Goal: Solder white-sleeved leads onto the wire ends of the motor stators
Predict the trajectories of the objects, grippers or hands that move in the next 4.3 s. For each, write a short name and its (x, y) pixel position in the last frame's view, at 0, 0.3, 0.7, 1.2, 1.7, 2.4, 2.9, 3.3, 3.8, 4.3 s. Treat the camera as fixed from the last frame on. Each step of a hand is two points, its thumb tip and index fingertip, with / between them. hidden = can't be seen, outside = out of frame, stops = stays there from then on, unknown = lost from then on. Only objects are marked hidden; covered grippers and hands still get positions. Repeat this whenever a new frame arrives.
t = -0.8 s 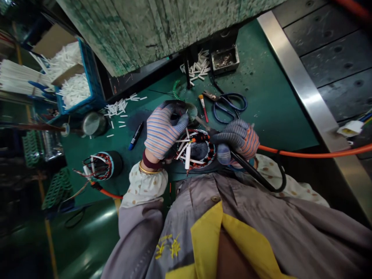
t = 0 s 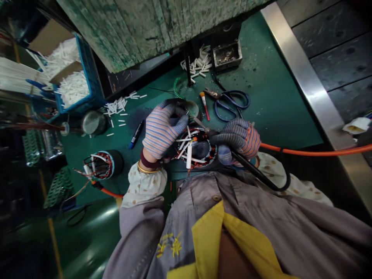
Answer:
black soldering iron: (224, 143) (226, 141) (220, 140) (220, 138) (222, 141) (222, 141) (261, 116) (244, 82) (233, 60) (233, 60)
blue-handled scissors: (227, 102) (227, 102) (227, 102) (227, 102) (227, 102) (227, 102) (227, 102) (227, 102) (211, 127) (232, 108)
curved green circuit board: (177, 86) (177, 85) (177, 85) (176, 85) (177, 84) (177, 84) (178, 84) (179, 92) (177, 97) (181, 92)
left hand: (186, 116)/(183, 118) (186, 116)/(183, 117) (182, 115)/(180, 115) (185, 114)/(182, 111) (189, 114)/(183, 113) (182, 118)/(179, 115) (183, 117)/(179, 114) (181, 118)/(178, 120) (178, 128)/(175, 128) (147, 132)/(145, 128)
right hand: (217, 148)/(209, 142) (217, 145)/(211, 138) (214, 144)/(206, 138) (216, 144)/(209, 138) (217, 147)/(209, 140) (209, 143)/(208, 139) (251, 109)/(234, 107) unknown

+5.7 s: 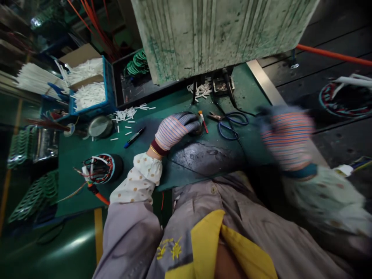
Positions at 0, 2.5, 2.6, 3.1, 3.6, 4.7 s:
motor stator with orange cable: (105, 168) (219, 170) (220, 169) (217, 172) stops
left hand: (189, 127)/(199, 124) (148, 158)/(153, 150) (121, 149)/(124, 141) (139, 145)/(137, 140) (214, 147)/(210, 145) (215, 132)/(205, 132)

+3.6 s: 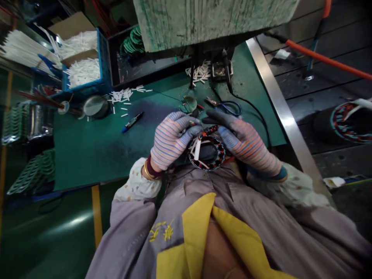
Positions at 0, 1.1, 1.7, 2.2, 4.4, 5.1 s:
black soldering iron: (227, 71) (227, 71) (227, 71) (227, 71) (244, 62) (208, 116)
motor stator with orange cable: (206, 152) (207, 151) (208, 151) (207, 152) (192, 143) (192, 144)
left hand: (203, 125)/(201, 125) (206, 112)/(197, 113) (211, 112)/(200, 114) (210, 110)/(199, 113) (195, 115)/(191, 117) (197, 112)/(189, 115)
right hand: (210, 129)/(202, 120) (204, 122)/(199, 126) (208, 126)/(203, 129) (207, 123)/(202, 128) (251, 46)/(232, 73) (198, 120)/(195, 106)

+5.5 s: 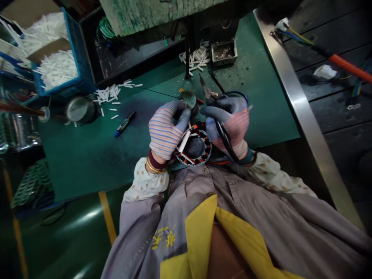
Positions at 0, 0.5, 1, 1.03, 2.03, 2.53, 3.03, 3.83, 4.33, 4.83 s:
black soldering iron: (216, 116) (223, 140) (231, 132) (226, 125) (225, 133) hidden hidden (207, 113) (203, 113) (212, 120)
left hand: (194, 108)/(186, 111) (187, 116)/(185, 112) (189, 115)/(181, 113) (190, 114)/(181, 113) (190, 111)/(180, 113) (187, 114)/(182, 113) (190, 112)/(182, 112) (186, 111)/(180, 110) (188, 112)/(182, 110) (186, 106)/(180, 110)
right hand: (205, 119)/(202, 110) (203, 136)/(206, 139) (209, 130)/(204, 127) (208, 127)/(204, 123) (209, 132)/(205, 126) unknown

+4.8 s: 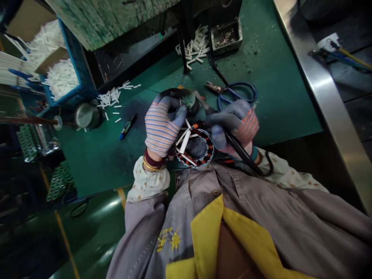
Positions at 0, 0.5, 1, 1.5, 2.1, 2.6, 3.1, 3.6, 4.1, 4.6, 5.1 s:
black soldering iron: (211, 123) (220, 135) (209, 131) (203, 114) (202, 111) (223, 129) (222, 136) (198, 109) (209, 120) (221, 133) (222, 131)

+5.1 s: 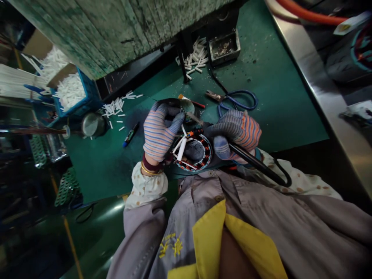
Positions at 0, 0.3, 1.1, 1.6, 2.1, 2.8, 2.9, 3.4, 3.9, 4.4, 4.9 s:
black soldering iron: (224, 139) (228, 136) (244, 125) (267, 89) (221, 143) (227, 92) (228, 84) (232, 45) stops
blue-handled scissors: (232, 101) (232, 101) (232, 101) (232, 101) (232, 101) (232, 101) (232, 101) (232, 101) (207, 127) (205, 125) (221, 121)
curved green circuit board: hidden hidden (186, 112) (185, 113) (185, 113) (184, 114) (184, 113) (177, 113) (170, 107) (174, 110) (180, 114)
left hand: (183, 113)/(178, 115) (182, 114)/(178, 114) (181, 115)/(179, 112) (180, 113)/(179, 114) (179, 114)/(179, 116) (179, 114)/(179, 116) (179, 114)/(179, 116) (180, 123)/(173, 124) (179, 124)/(174, 123) (178, 118)/(174, 119) (170, 109)/(173, 117)

